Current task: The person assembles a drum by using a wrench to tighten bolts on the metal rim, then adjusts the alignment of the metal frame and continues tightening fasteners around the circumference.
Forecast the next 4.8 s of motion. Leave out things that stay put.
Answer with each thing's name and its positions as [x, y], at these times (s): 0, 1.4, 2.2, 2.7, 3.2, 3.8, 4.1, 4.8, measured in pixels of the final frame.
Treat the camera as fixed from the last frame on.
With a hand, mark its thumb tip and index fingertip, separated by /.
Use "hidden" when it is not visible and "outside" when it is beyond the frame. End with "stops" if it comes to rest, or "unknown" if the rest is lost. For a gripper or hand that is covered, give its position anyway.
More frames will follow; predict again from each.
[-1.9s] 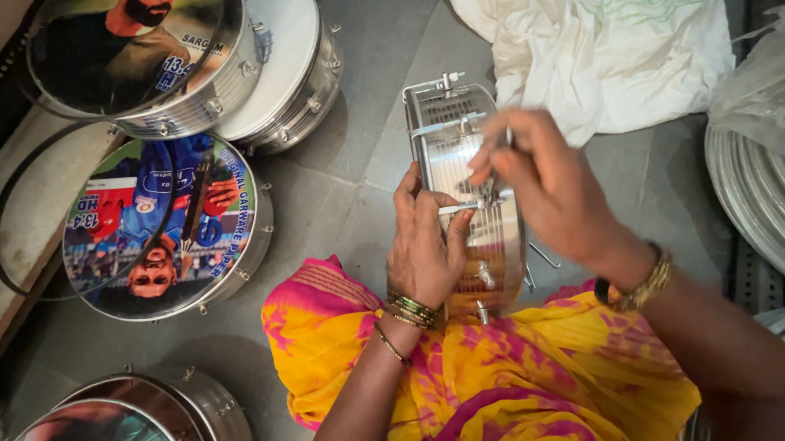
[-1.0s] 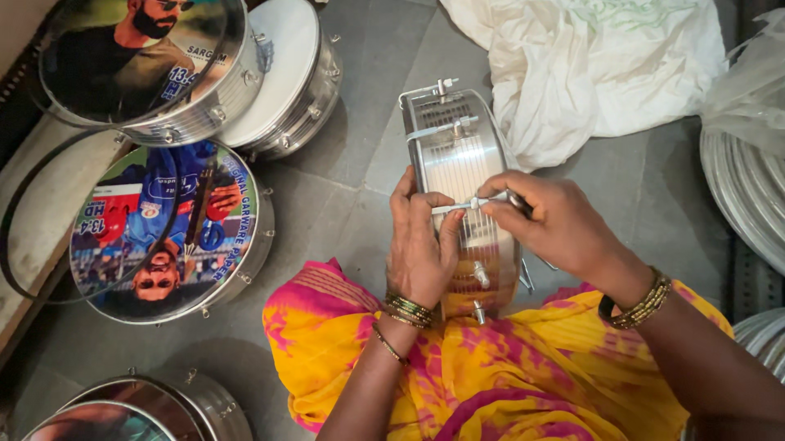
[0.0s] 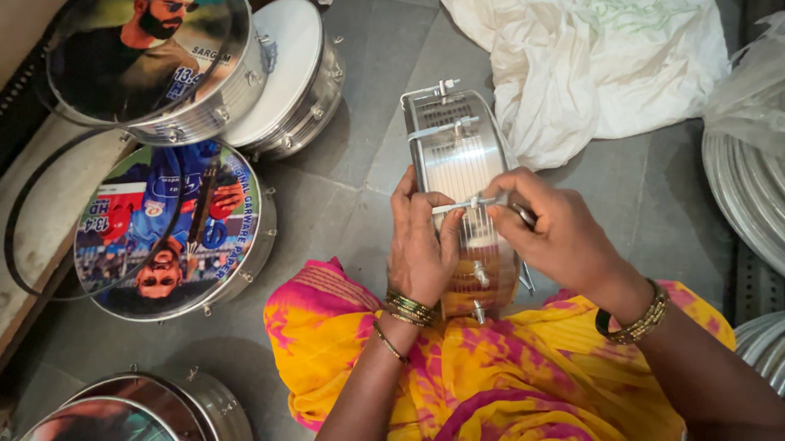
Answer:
metal wrench: [521, 213] [516, 217] [514, 220] [509, 225] [512, 225] stops
left hand: [457, 213]/[440, 199] [442, 217]/[435, 208] [440, 219]/[433, 209] [441, 213]/[429, 210] [445, 218]/[428, 228] [452, 226]/[443, 217] [450, 218]/[442, 222] [452, 224]/[443, 212]

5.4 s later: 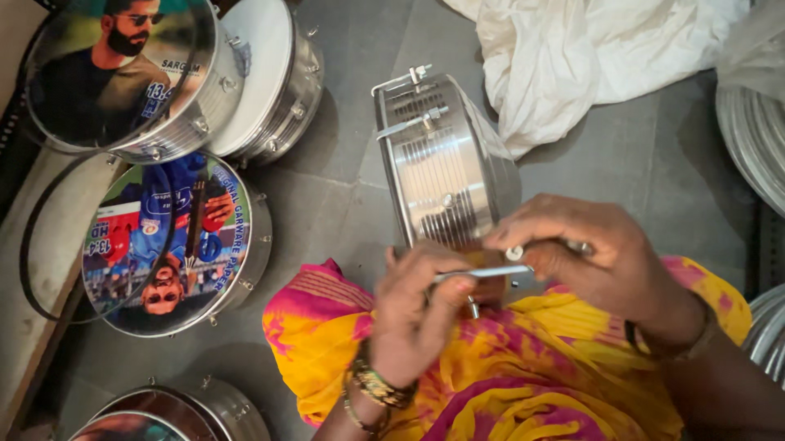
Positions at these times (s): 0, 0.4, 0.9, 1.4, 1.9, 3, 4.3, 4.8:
shiny steel drum shell: [446, 186] [446, 186] [446, 186] [446, 186] [449, 192] [450, 186] [419, 195] [404, 195]
metal wrench: [577, 247] [600, 261] [646, 234] [533, 223] hidden hidden [562, 165] [498, 156]
metal hook bolt: [483, 273] [539, 269] hidden hidden hidden hidden hidden hidden
small metal nut: [515, 252] [544, 260] [574, 224] hidden hidden hidden hidden hidden
left hand: [462, 279]/[460, 276] [524, 272]/[541, 263] [549, 285]/[562, 274] [386, 234]/[396, 227] [394, 122]/[368, 99] [383, 114]/[372, 108] [410, 124]/[400, 106] [416, 128]/[406, 112]
right hand: [529, 258]/[514, 242] [557, 269]/[541, 248] [595, 241]/[586, 215] [541, 229]/[538, 229] [507, 244]/[514, 253] [477, 232]/[475, 231] [570, 156]/[571, 127] [488, 147]/[487, 128]

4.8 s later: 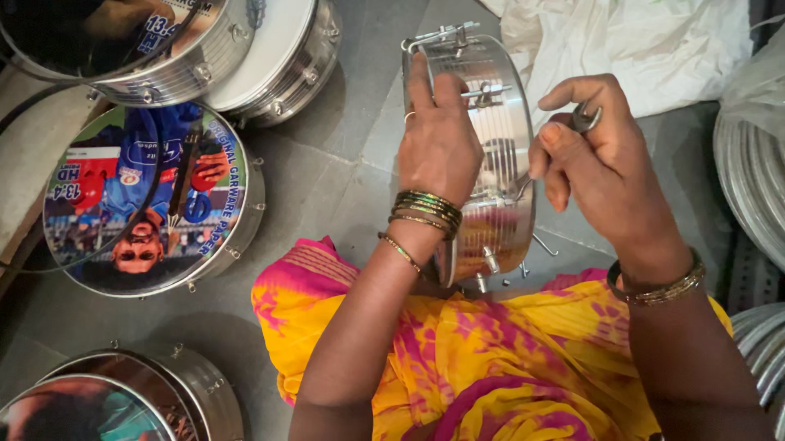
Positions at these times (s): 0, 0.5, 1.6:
metal wrench: [558, 141] [536, 135] [525, 127]
left hand: [459, 108]/[453, 89] [469, 93]/[455, 77] [477, 98]/[468, 73]
right hand: [551, 131]/[550, 111] [527, 137]/[527, 124] [509, 106]/[502, 106]

